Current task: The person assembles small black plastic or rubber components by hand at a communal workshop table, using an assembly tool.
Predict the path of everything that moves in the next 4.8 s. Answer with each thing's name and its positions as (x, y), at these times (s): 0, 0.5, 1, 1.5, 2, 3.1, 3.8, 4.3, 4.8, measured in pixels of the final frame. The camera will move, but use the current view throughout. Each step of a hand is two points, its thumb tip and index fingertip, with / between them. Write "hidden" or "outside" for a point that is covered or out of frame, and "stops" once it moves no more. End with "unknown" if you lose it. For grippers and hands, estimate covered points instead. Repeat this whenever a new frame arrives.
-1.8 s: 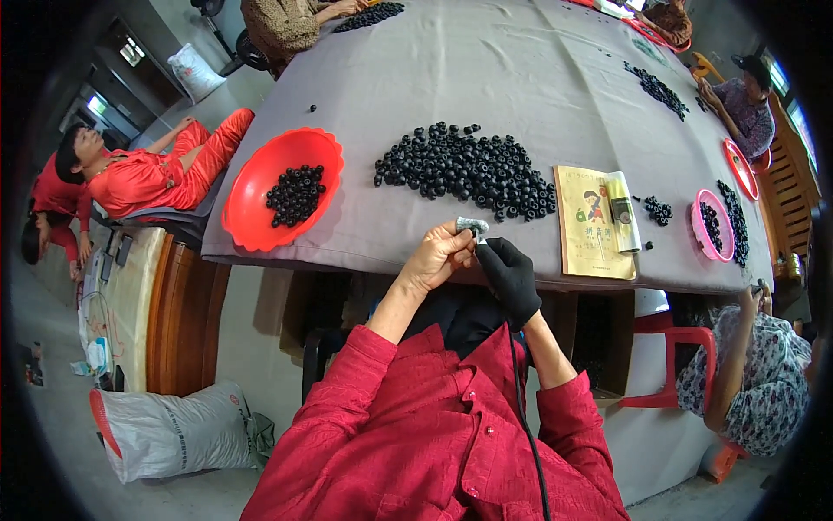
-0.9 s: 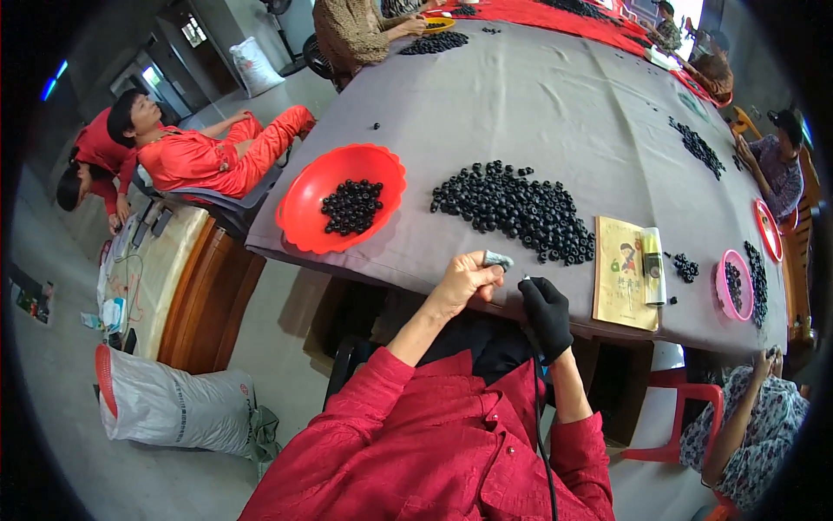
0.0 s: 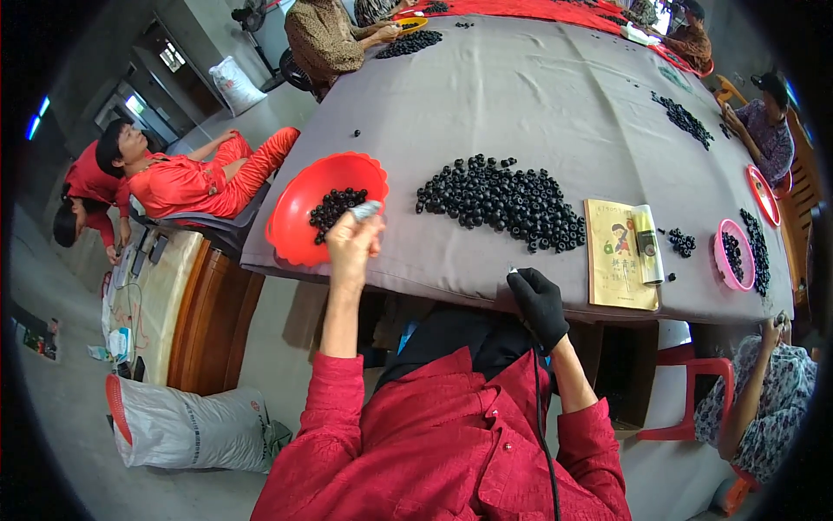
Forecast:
small metal hand tool: (513, 271) (531, 270) (533, 274) (532, 272) (530, 271) (558, 263) (555, 263) stops
small black ring component: hidden hidden hidden hidden hidden hidden hidden (528, 249) (525, 266)
left hand: (378, 218)/(377, 208) (506, 303)/(525, 275) (521, 310)/(533, 278) (516, 312)/(528, 279) (523, 312)/(532, 283) (534, 251)/(523, 238) (524, 251)/(522, 245) (529, 252)/(527, 255) (528, 268)/(531, 269)
right hand: (513, 279)/(509, 279) (517, 279)/(527, 262) (524, 279)/(531, 260) (523, 275)/(532, 259) (523, 279)/(534, 257) (543, 264)/(545, 257) (540, 266)/(544, 264) stops

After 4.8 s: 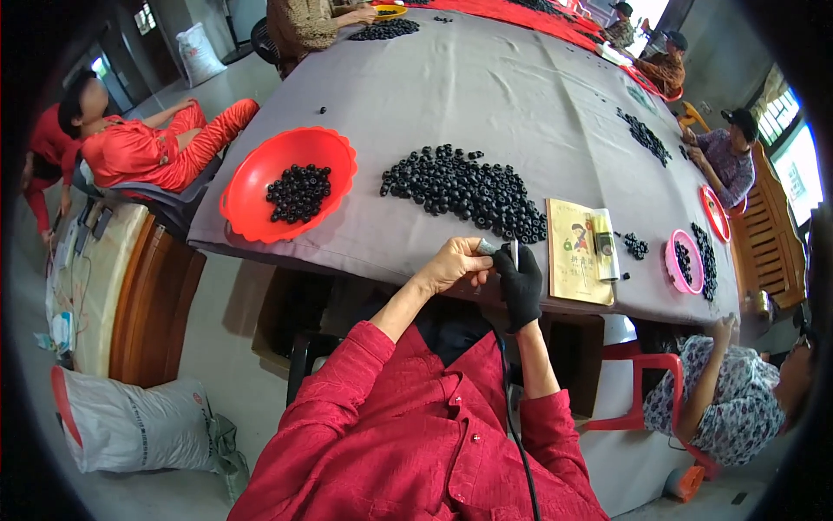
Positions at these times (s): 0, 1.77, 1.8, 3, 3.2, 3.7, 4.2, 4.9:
small metal hand tool: (514, 253) (486, 255) stops
right hand: (501, 255)/(503, 255) (487, 275)/(485, 257) (487, 275)/(485, 257) (489, 267)/(485, 257) stops

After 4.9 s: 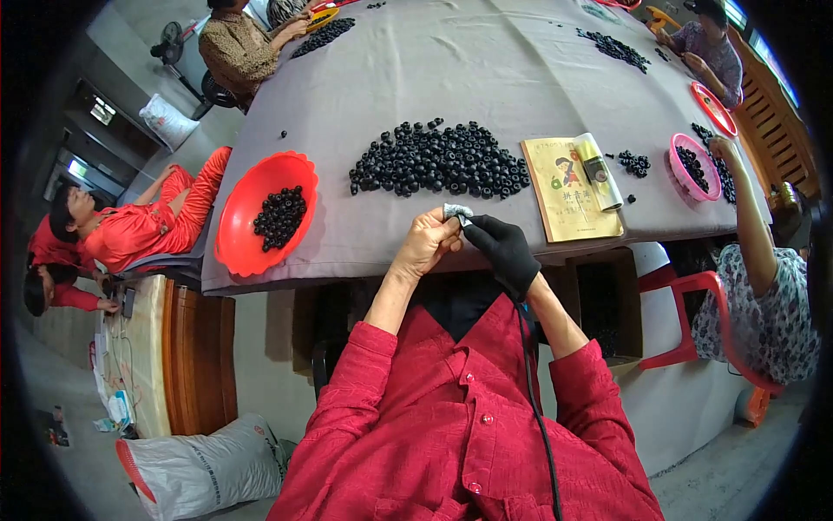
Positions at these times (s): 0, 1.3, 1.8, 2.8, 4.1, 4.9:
small metal hand tool: (465, 221) (462, 227) (462, 224) (503, 202) (504, 207) (502, 212)
left hand: (460, 217)/(468, 217) (456, 217)/(466, 213) (455, 217)/(463, 215) (416, 206)/(416, 193) (489, 223)/(482, 213) (479, 217)/(481, 209)
right hand: (471, 230)/(465, 224) (469, 236)/(463, 232) (469, 232)/(463, 230) (501, 209)/(492, 208) (493, 211)/(495, 205) (489, 216)/(492, 209)

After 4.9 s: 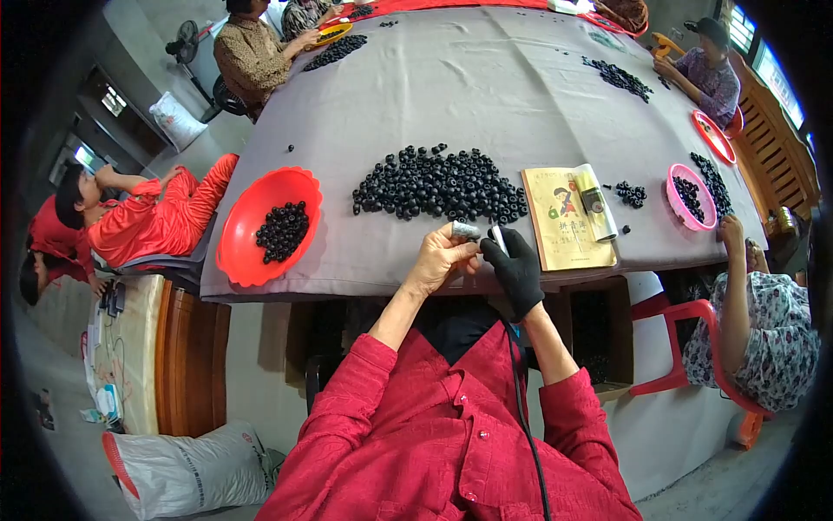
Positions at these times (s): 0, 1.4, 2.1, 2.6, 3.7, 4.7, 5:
small metal hand tool: (498, 240) (472, 244) stops
small black ring component: (476, 240) (467, 239) (466, 239) (467, 239) (452, 247) hidden hidden
left hand: (476, 243)/(478, 236) (464, 240)/(472, 237) (464, 239)/(472, 239) (466, 241)/(473, 240) (444, 248)/(452, 246) (461, 233)/(456, 222) (459, 232)/(454, 220)
right hand: (486, 244)/(489, 236) (477, 261)/(474, 244) (477, 253)/(472, 242) (475, 251)/(471, 243) (477, 259)/(475, 250) (474, 257)/(471, 250) (476, 253)/(472, 247)

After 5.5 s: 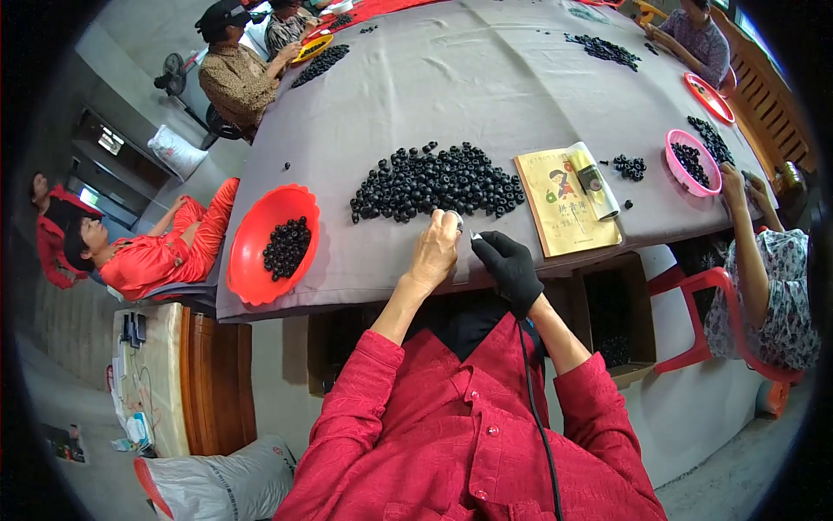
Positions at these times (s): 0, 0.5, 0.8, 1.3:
small metal hand tool: (475, 236) (492, 224) stops
small black ring component: (459, 228) (465, 237) (473, 239) (476, 235)
left hand: (455, 232)/(451, 224) (466, 243)/(468, 238) (473, 246)/(475, 235) (472, 239)/(476, 234)
right hand: (478, 245)/(474, 242) (491, 233)/(484, 232) stops

